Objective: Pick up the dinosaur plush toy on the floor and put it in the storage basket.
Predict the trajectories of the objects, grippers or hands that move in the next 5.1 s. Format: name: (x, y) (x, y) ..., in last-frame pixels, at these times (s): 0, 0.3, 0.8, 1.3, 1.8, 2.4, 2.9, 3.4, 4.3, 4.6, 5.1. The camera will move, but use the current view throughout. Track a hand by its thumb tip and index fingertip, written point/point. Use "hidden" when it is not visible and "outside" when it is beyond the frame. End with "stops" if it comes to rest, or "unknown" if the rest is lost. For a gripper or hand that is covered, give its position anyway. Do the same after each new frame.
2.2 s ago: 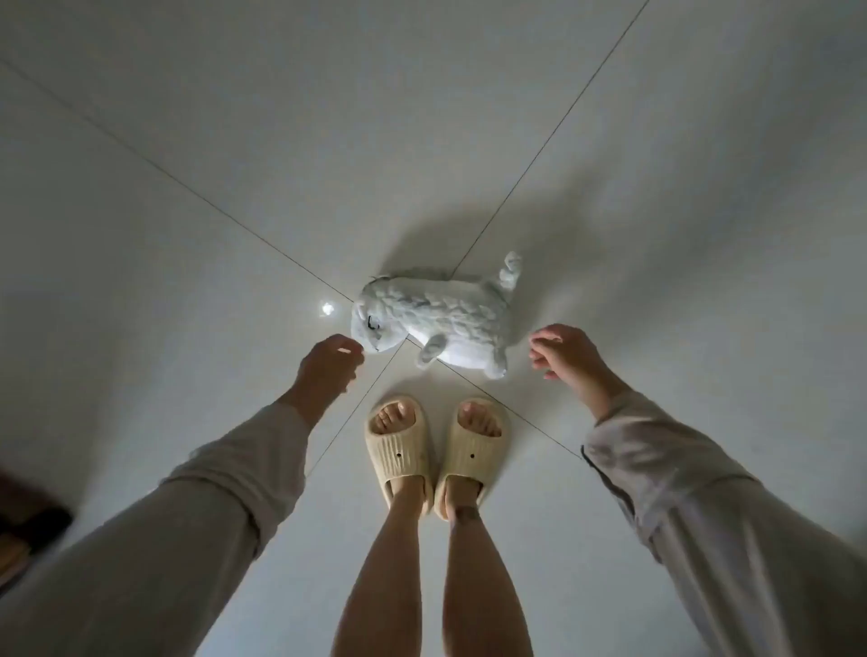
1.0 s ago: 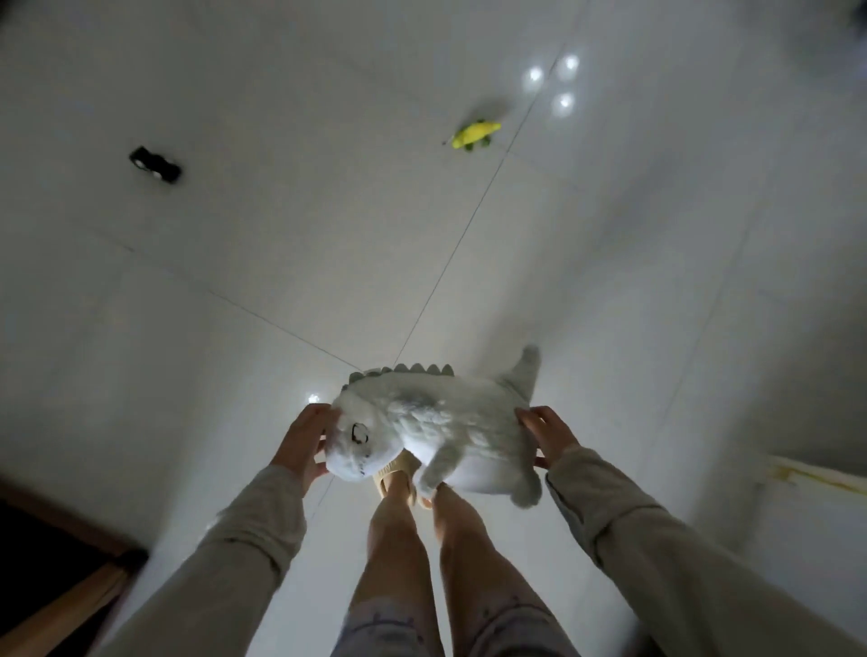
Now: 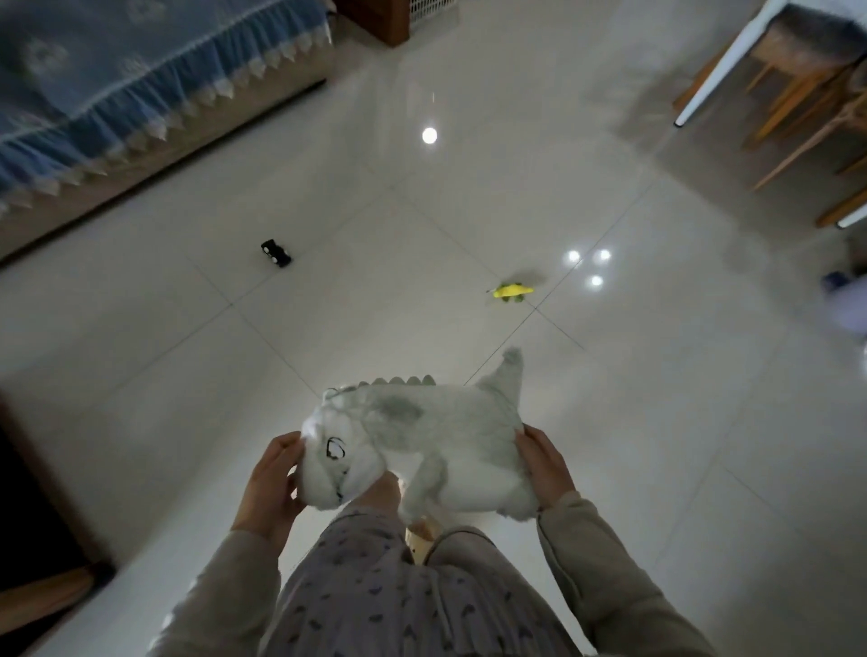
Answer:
pale green dinosaur plush: (420, 442) (424, 352) (447, 207) (447, 100) (457, 16) outside outside outside outside outside outside
left hand: (304, 444)/(317, 441) (319, 343)/(328, 339) (361, 175)/(365, 170) (370, 91)/(376, 79) outside outside outside outside outside outside outside
right hand: (512, 434)/(505, 428) (503, 346)/(499, 349) (526, 215)/(518, 228) (510, 101)/(508, 111) (511, 20)/(508, 32) outside outside outside outside outside outside

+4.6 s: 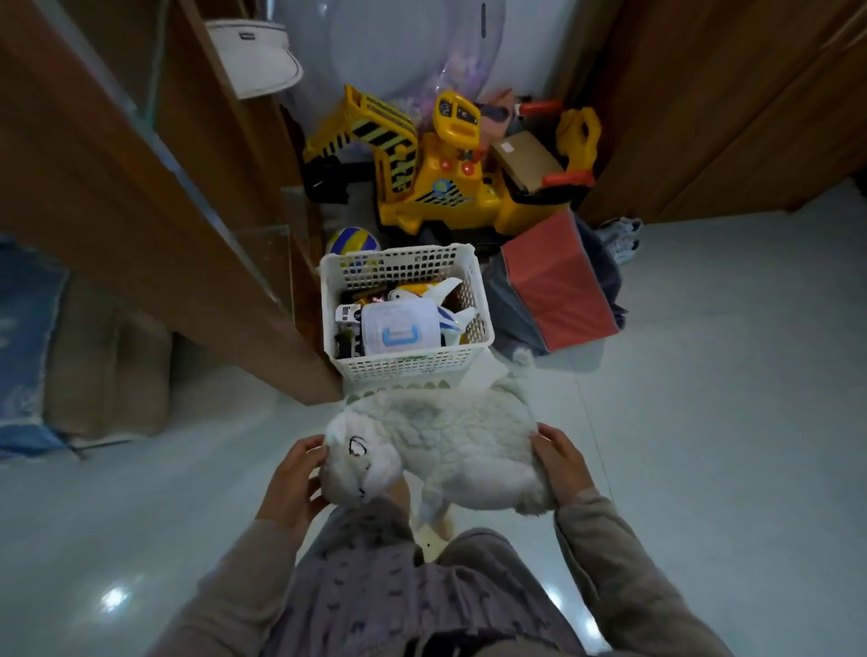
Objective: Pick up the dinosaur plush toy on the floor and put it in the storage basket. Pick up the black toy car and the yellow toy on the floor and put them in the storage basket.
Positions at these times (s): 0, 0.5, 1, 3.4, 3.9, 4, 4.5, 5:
pale green dinosaur plush: (436, 444) (443, 331) (424, 310) (375, 332) (375, 332) (375, 332) (375, 332) hidden
left hand: (325, 448)/(337, 444) (353, 323)/(358, 319) (359, 308)/(358, 309) (350, 364)/(359, 357) (548, 540)/(547, 533) unknown
right hand: (532, 440)/(528, 433) (520, 324)/(518, 326) (478, 299)/(478, 303) unknown

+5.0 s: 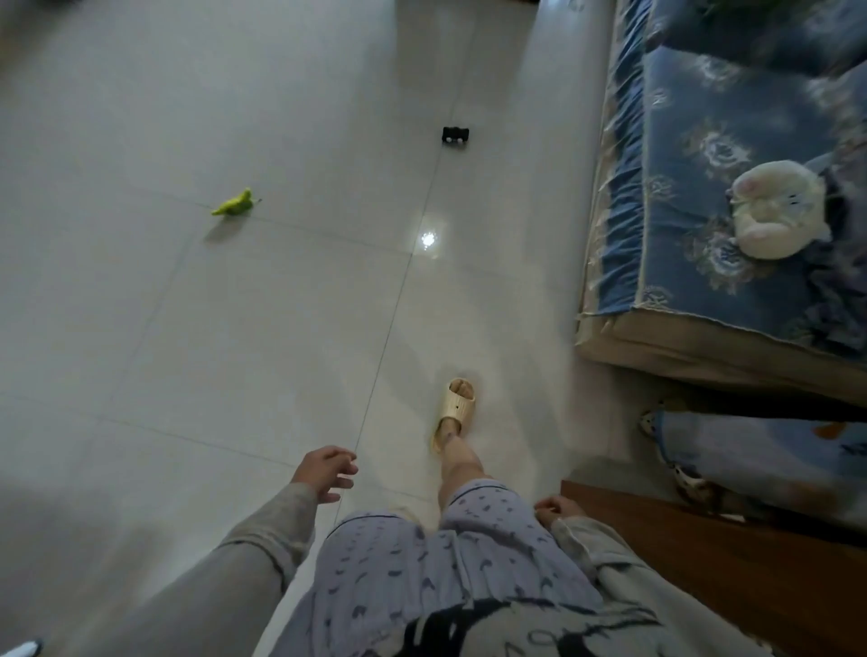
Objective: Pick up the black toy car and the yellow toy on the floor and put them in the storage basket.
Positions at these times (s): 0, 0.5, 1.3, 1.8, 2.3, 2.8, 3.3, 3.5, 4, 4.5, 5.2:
black toy car: (455, 135) (455, 135) (455, 135) (455, 135) (455, 135) (455, 135) (451, 139) (452, 136) (491, 50) outside outside
left hand: (347, 461)/(356, 462) (357, 363)/(364, 365) (382, 77)/(390, 76) (392, 67)/(397, 67) (426, 4)/(430, 7) (418, 81)/(421, 90) (414, 147)/(418, 148) (411, 145)/(415, 146) (412, 58)/(416, 58) (399, 20)/(404, 19) (438, 74)/(444, 90)
right hand: (538, 516)/(536, 517) (551, 283)/(545, 290) (537, 159)/(532, 168) (546, 42)/(543, 32) (536, 24)/(532, 33) (482, 90)/(480, 95) (454, 144)/(456, 131) (454, 141)/(459, 138) (486, 55)/(492, 53) outside outside

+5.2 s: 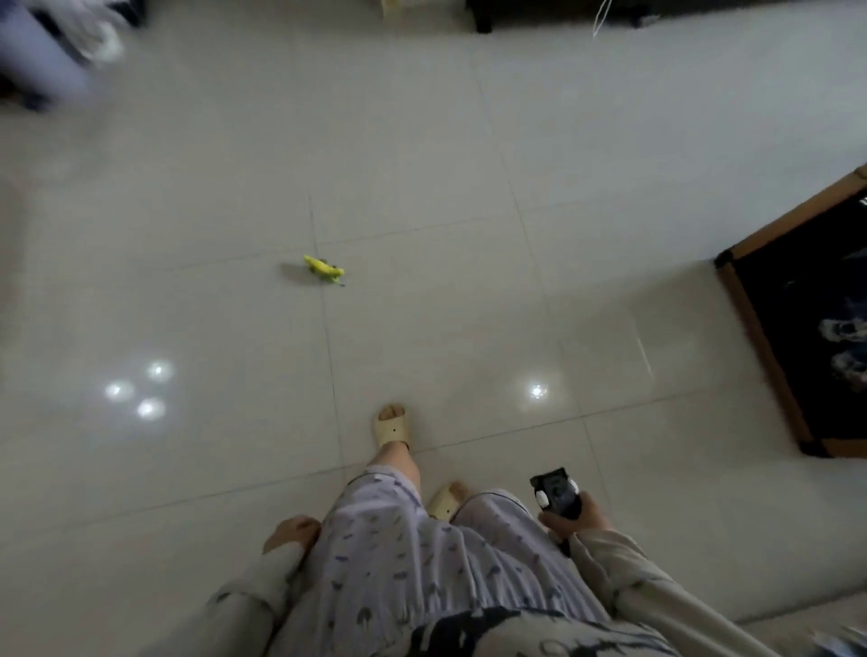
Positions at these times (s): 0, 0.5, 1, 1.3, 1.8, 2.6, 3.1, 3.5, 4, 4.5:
black toy car: (558, 500) (475, 362) (437, 283) (405, 201) (391, 170) (378, 225) (391, 265) (363, 208) (359, 165) (350, 152)
yellow and green toy: (324, 268) (324, 268) (324, 268) (324, 268) (324, 268) (324, 268) (328, 263) (272, 240) (212, 212) (195, 242)
left hand: (317, 526)/(321, 533) (272, 437)/(277, 446) (236, 275)/(239, 272) (233, 307)/(237, 309) (256, 197)/(257, 193) (313, 238)/(316, 241) (330, 259)/(323, 263) (273, 225)/(268, 243) (213, 197)/(205, 222) (190, 222)/(193, 261)
right hand: (543, 525)/(562, 509) (459, 380)/(479, 372) (423, 303)/(443, 298) (395, 220)/(407, 212) (379, 176)/(398, 181) (369, 232)/(379, 231) (384, 273)/(391, 271) (355, 219)/(363, 214) (348, 171)/(369, 178) (347, 160)/(358, 156)

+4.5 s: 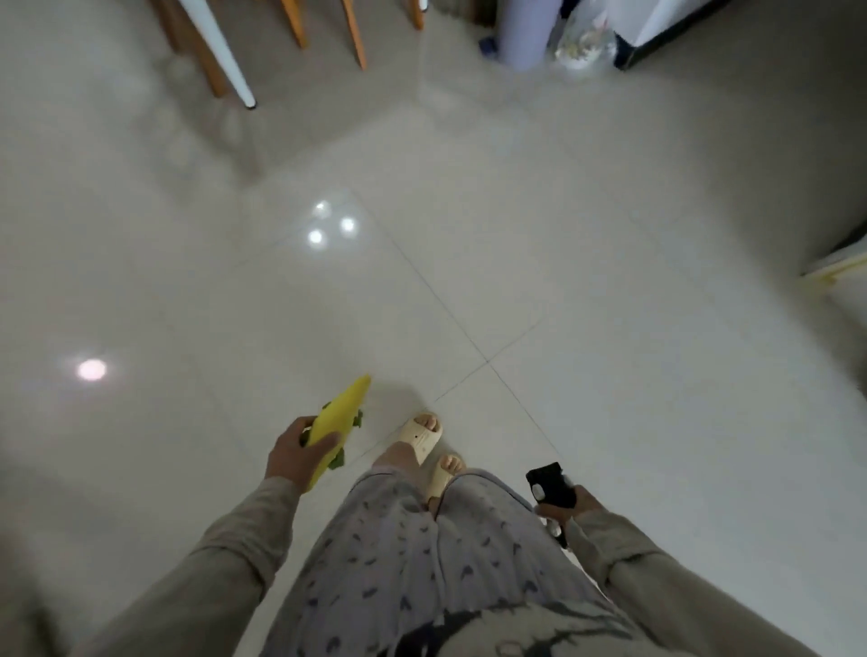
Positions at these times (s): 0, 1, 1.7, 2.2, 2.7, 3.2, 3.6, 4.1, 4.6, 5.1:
black toy car: (551, 494) (370, 284) (125, 131) outside outside outside outside outside outside outside
yellow and green toy: (336, 427) (159, 380) (90, 348) outside outside outside outside outside outside outside
left hand: (340, 437)/(322, 426) (149, 381)/(145, 391) (82, 341)/(92, 363) outside outside outside outside outside outside outside
right hand: (533, 511)/(557, 495) (373, 311)/(374, 303) (123, 147)/(133, 141) (0, 141)/(9, 131) outside outside outside outside outside outside

